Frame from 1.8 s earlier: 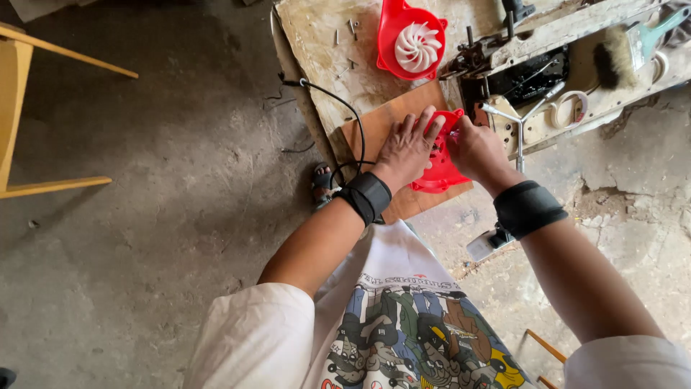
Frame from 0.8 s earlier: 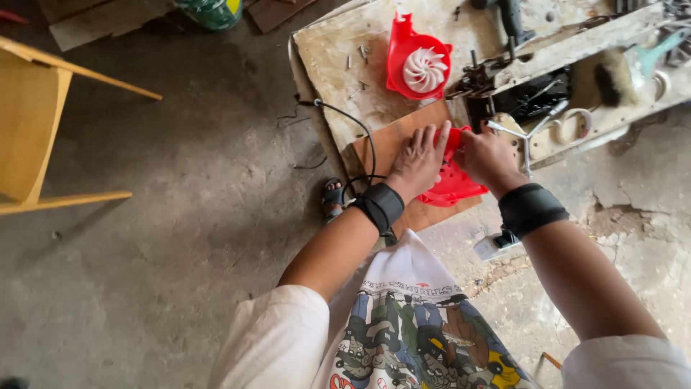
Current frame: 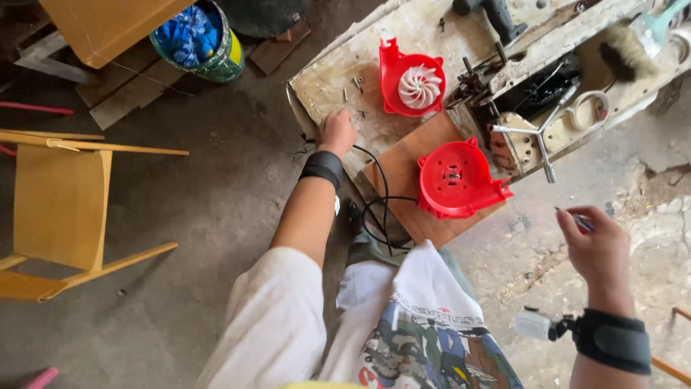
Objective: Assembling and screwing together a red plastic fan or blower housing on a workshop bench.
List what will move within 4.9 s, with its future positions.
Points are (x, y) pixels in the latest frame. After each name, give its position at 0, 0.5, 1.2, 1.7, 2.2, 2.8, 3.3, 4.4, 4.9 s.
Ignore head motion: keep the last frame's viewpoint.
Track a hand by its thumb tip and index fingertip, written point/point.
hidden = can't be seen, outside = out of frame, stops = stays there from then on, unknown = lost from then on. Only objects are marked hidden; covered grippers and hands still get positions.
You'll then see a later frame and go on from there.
small screwdriver with purple and red handle: (578, 220) (572, 244) (479, 191) (521, 205) (524, 208) (523, 200) (510, 191) (487, 199) (460, 189)
left hand: (357, 127)/(350, 120) (351, 120)/(347, 119) (476, 183)/(472, 166) (417, 167)/(408, 154) (360, 179)/(353, 171) (340, 190)/(333, 185) (360, 187)/(353, 183) (408, 179)/(393, 160) (329, 217)/(320, 207)
right hand: (560, 213)/(568, 217) (562, 234)/(563, 235) (468, 194)/(468, 184) (505, 201)/(507, 193) (511, 205)/(506, 198) (507, 198)/(507, 197) (494, 184)/(493, 183) (473, 195)/(474, 186) (449, 192)/(452, 188)

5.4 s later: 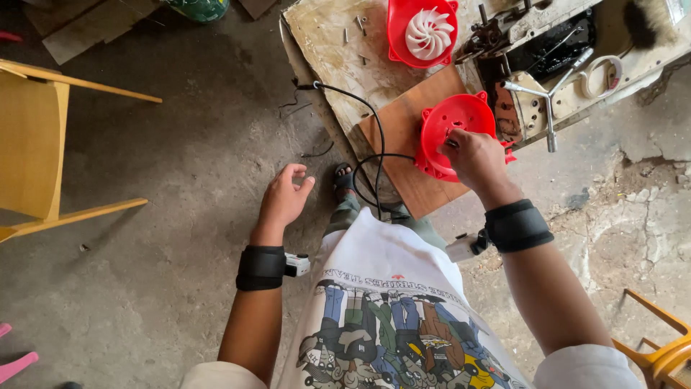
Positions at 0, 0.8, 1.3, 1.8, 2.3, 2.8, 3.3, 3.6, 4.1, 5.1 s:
small screwdriver with purple and red handle: (451, 143) (475, 151) (459, 157) (482, 147) (474, 154) (459, 153) (455, 150) (477, 143) (466, 146) (453, 151)
left hand: (311, 179)/(302, 169) (403, 157)/(410, 116) (424, 164)/(434, 136) (433, 134)/(421, 87) (433, 135)/(422, 128) (436, 141)/(419, 133) (430, 148)/(420, 138) (437, 151)/(427, 139) stops
right hand: (440, 148)/(450, 147) (470, 160)/(468, 140) (456, 159)/(455, 145) (477, 150)/(484, 139) (469, 161)/(475, 146) (457, 160)/(461, 144) (444, 148)/(460, 157) (471, 149)/(476, 140) (467, 155)/(471, 139) (457, 159)/(449, 144)

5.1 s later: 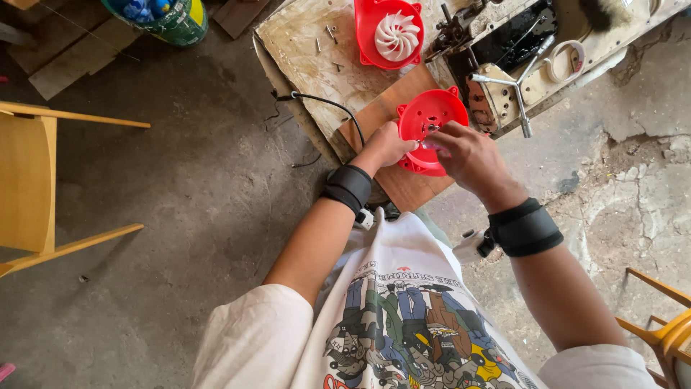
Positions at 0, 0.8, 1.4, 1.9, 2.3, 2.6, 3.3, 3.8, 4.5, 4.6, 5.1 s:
small screwdriver with purple and red handle: (431, 144) (432, 139) (431, 143) (438, 135) (433, 139) (426, 140) (425, 142) (439, 132) (422, 131) stops
left hand: (416, 145)/(409, 135) (412, 140)/(407, 139) (412, 140)/(407, 136) (414, 143)/(410, 134) (411, 140)/(409, 132) (412, 140)/(409, 129) (412, 141)/(407, 130) (409, 129)/(397, 111) (402, 133)/(394, 114) (403, 131)/(396, 111) (405, 133)/(398, 109)
right hand: (436, 151)/(427, 138) (436, 147)/(432, 131) (438, 149)/(428, 140) (435, 142)/(444, 132) (432, 145)/(434, 133) (434, 145)/(425, 136) (430, 150)/(422, 139) (437, 137)/(444, 125) (425, 139)/(423, 122) (425, 140)/(421, 123) (418, 129)/(438, 135)

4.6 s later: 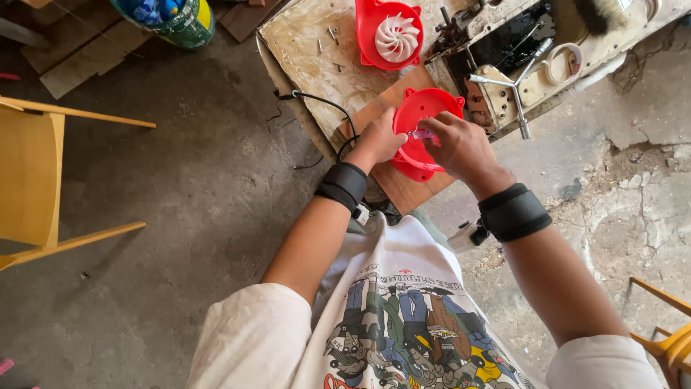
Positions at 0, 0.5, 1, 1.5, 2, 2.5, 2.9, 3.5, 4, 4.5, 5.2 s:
right hand: (424, 143)/(421, 127) (418, 133)/(438, 139) (426, 142)/(424, 128) (426, 146)/(418, 133) (418, 134)/(436, 135) (426, 138)/(426, 126) (424, 141)/(423, 130) (420, 125)/(439, 129) (427, 138)/(422, 125) (417, 140)/(423, 133) (419, 137)/(422, 126)

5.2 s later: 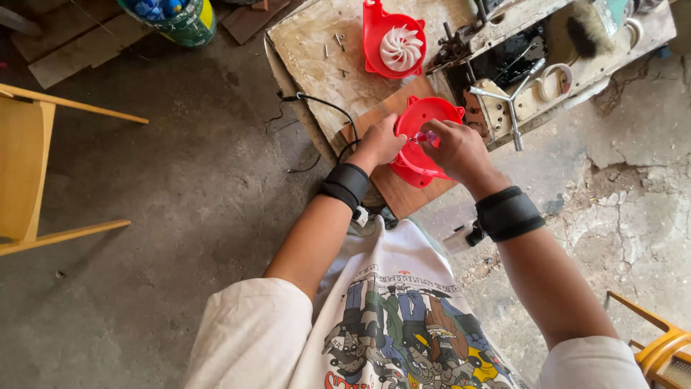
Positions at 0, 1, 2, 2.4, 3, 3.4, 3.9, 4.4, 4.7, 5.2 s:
right hand: (419, 144)/(422, 134) (424, 138)/(433, 130) (422, 142)/(437, 149) (431, 146)/(432, 132) (425, 150)/(424, 135) (416, 149)/(420, 141) (424, 143)/(433, 134) (421, 149)/(422, 136) (414, 149)/(420, 141) (422, 146)/(426, 136)

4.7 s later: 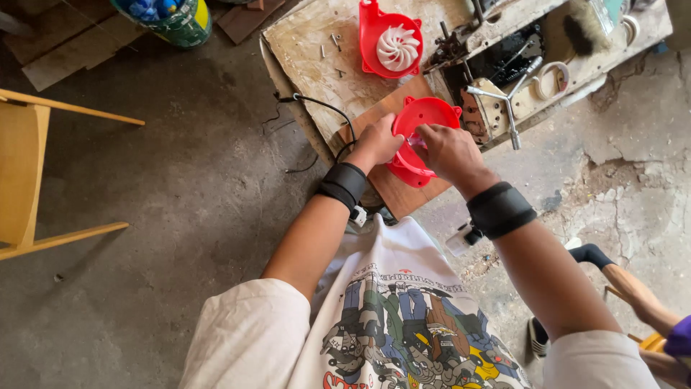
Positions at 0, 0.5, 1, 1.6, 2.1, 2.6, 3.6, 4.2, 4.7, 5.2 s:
small screwdriver with purple and red handle: (416, 140) (424, 136) (415, 138) (411, 141) (406, 139) (414, 138) (507, 184) (506, 169) (473, 96) (459, 117)
small metal screw: (322, 52) (322, 52) (322, 52) (322, 52) (322, 52) (322, 52) (322, 52) (385, 67) (466, 86) (436, 110)
left hand: (402, 134)/(397, 125) (400, 134)/(398, 123) (399, 135)/(396, 125) (401, 135)/(394, 124) (403, 135)/(395, 128) (405, 137)/(394, 129) (334, 75)/(327, 73) (375, 62)/(378, 40) (453, 83)/(451, 89) (428, 107)/(424, 105)
right hand: (413, 146)/(419, 138) (421, 143)/(425, 133) (419, 146)/(414, 132) (411, 143)/(419, 134) (409, 145)/(412, 135) (405, 141)/(416, 135) (495, 184)/(502, 177) (497, 168)/(510, 159) (456, 93)/(465, 88) (443, 113)/(449, 113)

